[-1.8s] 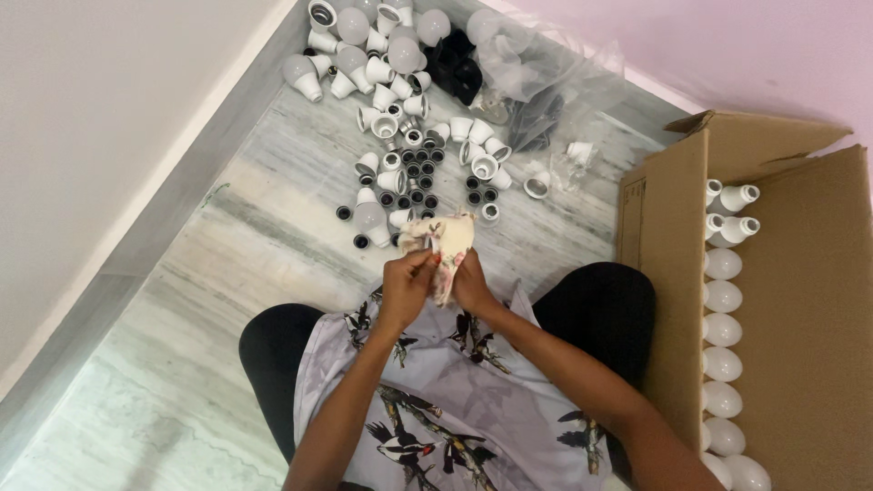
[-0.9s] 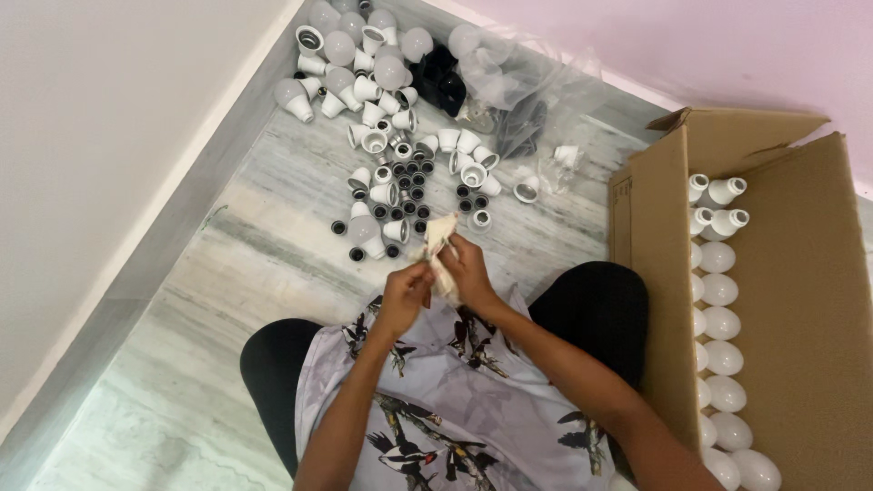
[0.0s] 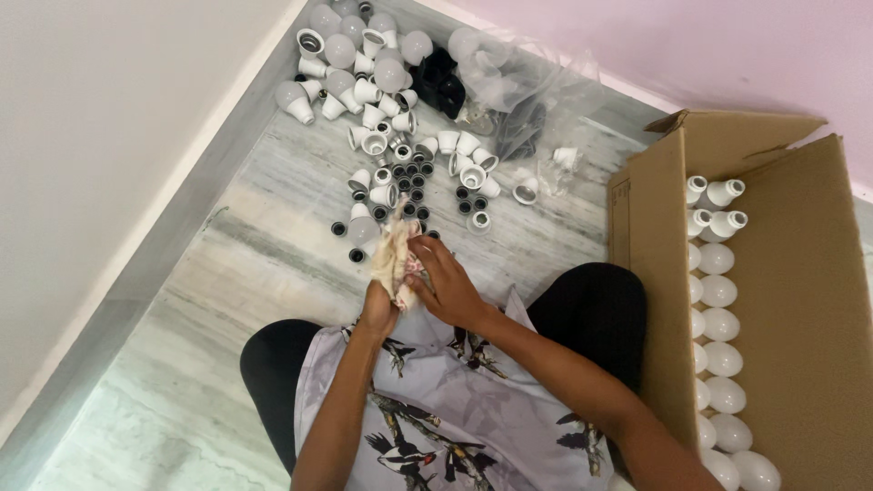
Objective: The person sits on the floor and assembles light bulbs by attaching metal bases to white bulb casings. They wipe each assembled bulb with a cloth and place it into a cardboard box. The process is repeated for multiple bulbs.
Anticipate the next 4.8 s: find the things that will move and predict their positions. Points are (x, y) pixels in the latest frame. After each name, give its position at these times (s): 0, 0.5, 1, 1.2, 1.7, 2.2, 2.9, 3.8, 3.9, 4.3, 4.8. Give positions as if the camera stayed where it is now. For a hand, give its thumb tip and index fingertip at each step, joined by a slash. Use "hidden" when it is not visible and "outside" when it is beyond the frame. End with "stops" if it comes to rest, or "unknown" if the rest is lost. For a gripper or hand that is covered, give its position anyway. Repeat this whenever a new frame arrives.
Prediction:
cream floral cloth: (397, 256) (456, 251) (452, 241) (443, 255) (422, 262) (423, 243) (413, 264) (426, 253) (441, 247) (386, 260) (420, 250)
white bulb casing: hidden (435, 299) (396, 252) (403, 247) (410, 264) (416, 279) hidden (416, 269) (425, 261) (411, 254) (394, 247)
left hand: (391, 258)/(413, 259) (439, 290)/(430, 295) (404, 254)/(383, 241) (413, 257)/(397, 237) (398, 248)/(396, 248) (405, 255)/(404, 261) (402, 270)/(411, 284) (408, 257)/(411, 250) (422, 272)/(419, 251) (400, 266)/(410, 276) (385, 240)/(404, 237)
right hand: (416, 280)/(417, 251) (428, 252)/(418, 249) (428, 245)/(420, 229) (429, 258)/(423, 236) (426, 276)/(421, 242) (433, 286)/(421, 255) (435, 296)/(421, 287) (437, 269)/(427, 245) (447, 262)/(438, 233) (429, 292)/(402, 283) (425, 267)/(418, 239)

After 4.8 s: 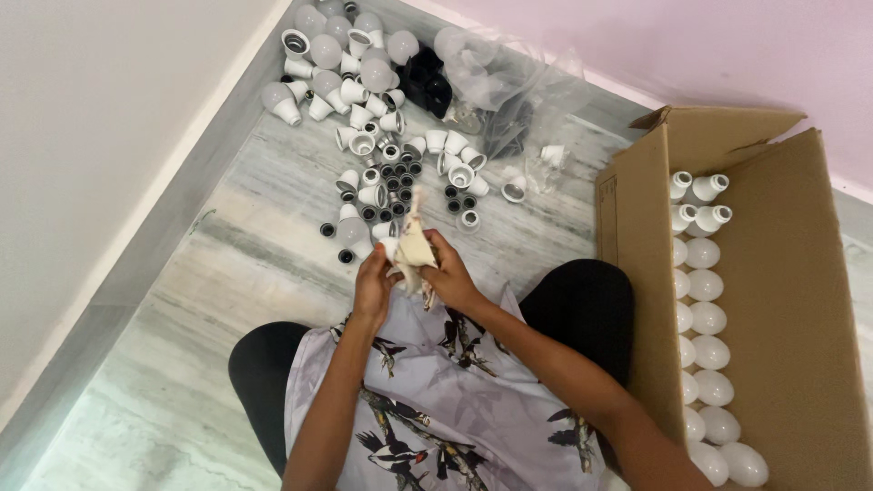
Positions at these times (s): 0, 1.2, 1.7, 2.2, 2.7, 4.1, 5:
cream floral cloth: (415, 252) (415, 337) (422, 351) (424, 350) (431, 352) (437, 259) (459, 205)
white bulb casing: (389, 250) (422, 305) (748, 189) hidden hidden (713, 244) (713, 244)
left hand: (380, 244)/(399, 240) (416, 279)/(436, 274) (456, 321)/(461, 334) (460, 323)/(466, 334) (466, 327)/(469, 334) (414, 258)/(419, 239) (395, 241)/(387, 209)
right hand: (421, 270)/(413, 242) (441, 329)/(425, 289) (752, 208)/(785, 176) (725, 253)/(717, 236) (711, 258)/(708, 246) (436, 243)/(431, 222) (489, 184)/(479, 181)

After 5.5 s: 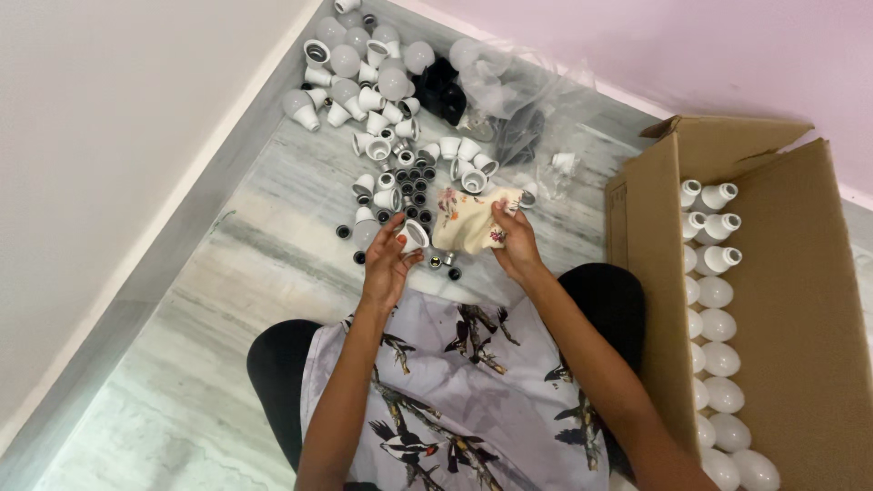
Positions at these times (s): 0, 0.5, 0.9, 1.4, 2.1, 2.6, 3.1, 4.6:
cream floral cloth: (472, 220) (468, 223) (457, 233) (441, 245) (446, 252) (449, 266) (442, 252) (459, 253)
white bulb casing: (412, 237) (387, 245) (403, 231) (421, 254) (427, 254) (429, 255) (420, 252) (437, 253)
left hand: (401, 237)/(402, 218) (369, 232)/(390, 226) (391, 237)/(390, 223) (414, 251)/(422, 252) (427, 262)/(424, 246) (429, 267)/(428, 241) (424, 265)/(423, 240) (431, 260)/(429, 259)
right hand: (497, 205)/(488, 200) (498, 206)/(491, 198) (485, 217)/(469, 212) (437, 281)/(444, 239) (451, 274)/(446, 231) (458, 268)/(447, 211) (438, 278)/(443, 213) (457, 268)/(444, 232)

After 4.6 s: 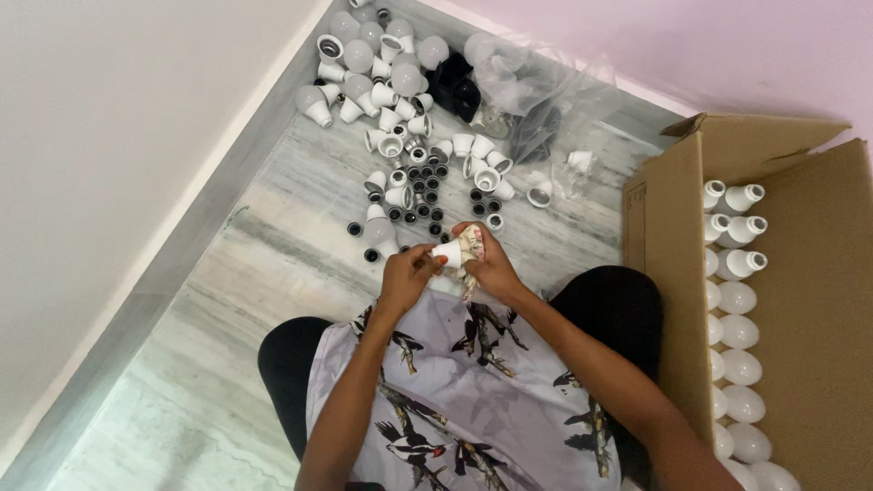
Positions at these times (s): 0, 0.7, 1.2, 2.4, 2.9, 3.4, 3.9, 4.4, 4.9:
cream floral cloth: (471, 254) (456, 232) (457, 227) (448, 238) (457, 257) (462, 250) (491, 213) (449, 241) (461, 230)
left hand: (442, 260)/(440, 260) (434, 249)/(442, 255) (434, 248)/(441, 243) (428, 251)/(432, 244) (428, 248)/(428, 245) (438, 256)/(432, 257) (430, 251)/(430, 253) (429, 258)/(431, 255) (428, 261)/(431, 262)
right hand: (468, 269)/(456, 233) (460, 268)/(447, 238) (459, 263)/(445, 237) (459, 274)/(442, 246) (457, 269)/(445, 239) (463, 266)/(449, 244) (487, 241)/(486, 211) (452, 268)/(438, 224) (433, 271)/(434, 229)

